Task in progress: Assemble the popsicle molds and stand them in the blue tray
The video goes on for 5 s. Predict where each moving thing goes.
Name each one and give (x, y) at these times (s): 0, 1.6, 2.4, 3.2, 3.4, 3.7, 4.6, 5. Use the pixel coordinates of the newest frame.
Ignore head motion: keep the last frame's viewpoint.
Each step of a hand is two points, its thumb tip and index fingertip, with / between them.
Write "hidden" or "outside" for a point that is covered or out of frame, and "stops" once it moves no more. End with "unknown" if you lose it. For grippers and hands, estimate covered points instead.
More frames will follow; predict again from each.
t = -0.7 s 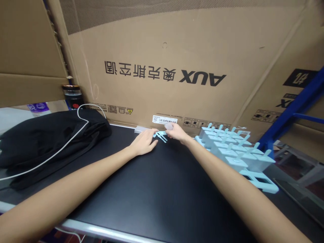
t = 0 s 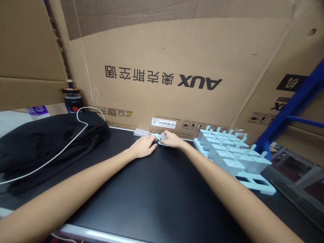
clear plastic popsicle mold: (164, 136) (185, 140) stops
clear plastic popsicle mold: (230, 169) (230, 169) (230, 171) (179, 136) (171, 133) (165, 133) (179, 140) (174, 140)
light blue popsicle stick lid: (234, 163) (234, 163) (233, 162) (174, 130) (169, 133) (159, 135) (161, 140) (161, 140)
right hand: (161, 140)/(163, 137) (268, 183)/(280, 184) (220, 170)/(237, 181) (178, 142)/(180, 135) (168, 137)/(173, 128) (164, 137)/(170, 130) (185, 147)/(182, 139) (178, 147)/(175, 138)

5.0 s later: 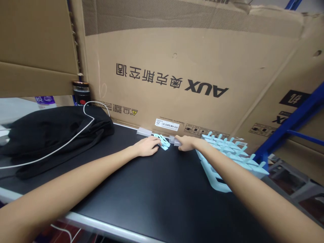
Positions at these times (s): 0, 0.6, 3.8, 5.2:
clear plastic popsicle mold: (177, 142) (179, 147) (184, 148) (184, 148)
clear plastic popsicle mold: (257, 174) (257, 174) (277, 165) (174, 135)
light blue popsicle stick lid: (260, 169) (260, 169) (298, 156) (168, 135)
right hand: (180, 149)/(177, 140) (184, 154)/(178, 141) (272, 154)/(275, 149) (173, 140)/(175, 134)

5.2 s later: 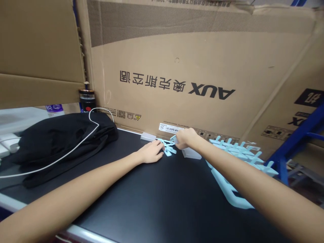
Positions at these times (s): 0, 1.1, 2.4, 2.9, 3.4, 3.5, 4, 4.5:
clear plastic popsicle mold: (179, 140) (195, 164) (195, 162) stops
clear plastic popsicle mold: hidden hidden hidden (279, 180) (189, 143) (185, 141) (179, 139) (202, 171)
light blue popsicle stick lid: hidden hidden hidden (301, 177) (184, 141) (181, 141) (171, 148) (175, 153)
left hand: (163, 153)/(164, 151) (162, 153)/(164, 151) (163, 154)/(164, 154) (162, 154)/(164, 154) (162, 154)/(164, 154) (162, 154)/(164, 154) (162, 154)/(164, 152) (170, 166)/(173, 162)
right hand: (177, 145)/(179, 139) (200, 166)/(194, 160) unknown

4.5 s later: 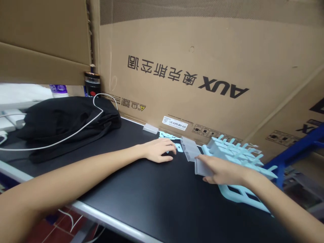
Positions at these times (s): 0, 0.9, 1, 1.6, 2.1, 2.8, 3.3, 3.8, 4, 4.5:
clear plastic popsicle mold: (237, 174) (237, 174) (237, 174) (237, 174) (237, 174) (241, 175) (245, 175) (250, 172) (210, 144) (187, 136)
light blue popsicle stick lid: (244, 169) (244, 169) (244, 169) (244, 169) (244, 169) (247, 170) (253, 170) (258, 166) (205, 139) (181, 138)
left hand: (171, 158)/(174, 155) (179, 158)/(179, 155) (179, 157)/(178, 153) (180, 159)/(183, 158) (190, 174)/(197, 166) (188, 175)/(196, 178) (187, 175)/(195, 175) (166, 144)/(162, 144) (160, 139)/(156, 141) (162, 140)/(157, 141)
right hand: (206, 177)/(196, 160) (211, 172)/(208, 164) (207, 172)/(204, 165) (218, 165)/(218, 151) (249, 173)/(254, 170) (228, 174)/(243, 188) (230, 173)/(243, 178) (240, 170)/(240, 168) (208, 150)/(209, 145) (180, 140)/(188, 132)

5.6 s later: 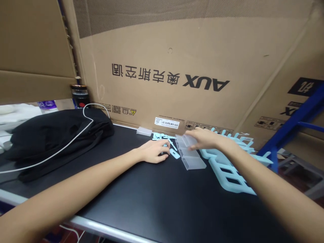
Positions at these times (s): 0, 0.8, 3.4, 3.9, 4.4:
clear plastic popsicle mold: (189, 140) (182, 136) stops
clear plastic popsicle mold: (256, 164) (256, 164) hidden hidden (259, 153)
light blue popsicle stick lid: (264, 159) (264, 159) hidden hidden (271, 142)
left hand: (168, 157)/(170, 156) (167, 156)/(168, 155) (160, 156)/(160, 157) (161, 156)/(160, 157) (160, 150)/(160, 151)
right hand: (189, 150)/(185, 137) (182, 139)/(178, 133) unknown

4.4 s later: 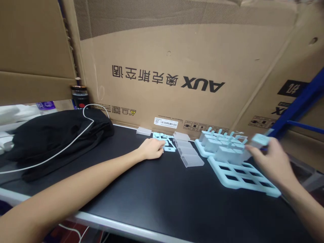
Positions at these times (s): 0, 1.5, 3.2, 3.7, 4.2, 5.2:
clear plastic popsicle mold: (252, 149) (177, 137) (183, 141) (183, 141) (183, 141) hidden
clear plastic popsicle mold: (236, 157) (236, 157) (236, 157) (237, 158) (238, 158) (178, 136)
light blue popsicle stick lid: (262, 139) (168, 143) (168, 143) (168, 143) (168, 143) hidden
light blue popsicle stick lid: (239, 151) (239, 151) (239, 151) (241, 151) (242, 152) (174, 134)
right hand: (237, 145)/(245, 143) (173, 143)/(177, 133) (234, 140)/(244, 132) unknown

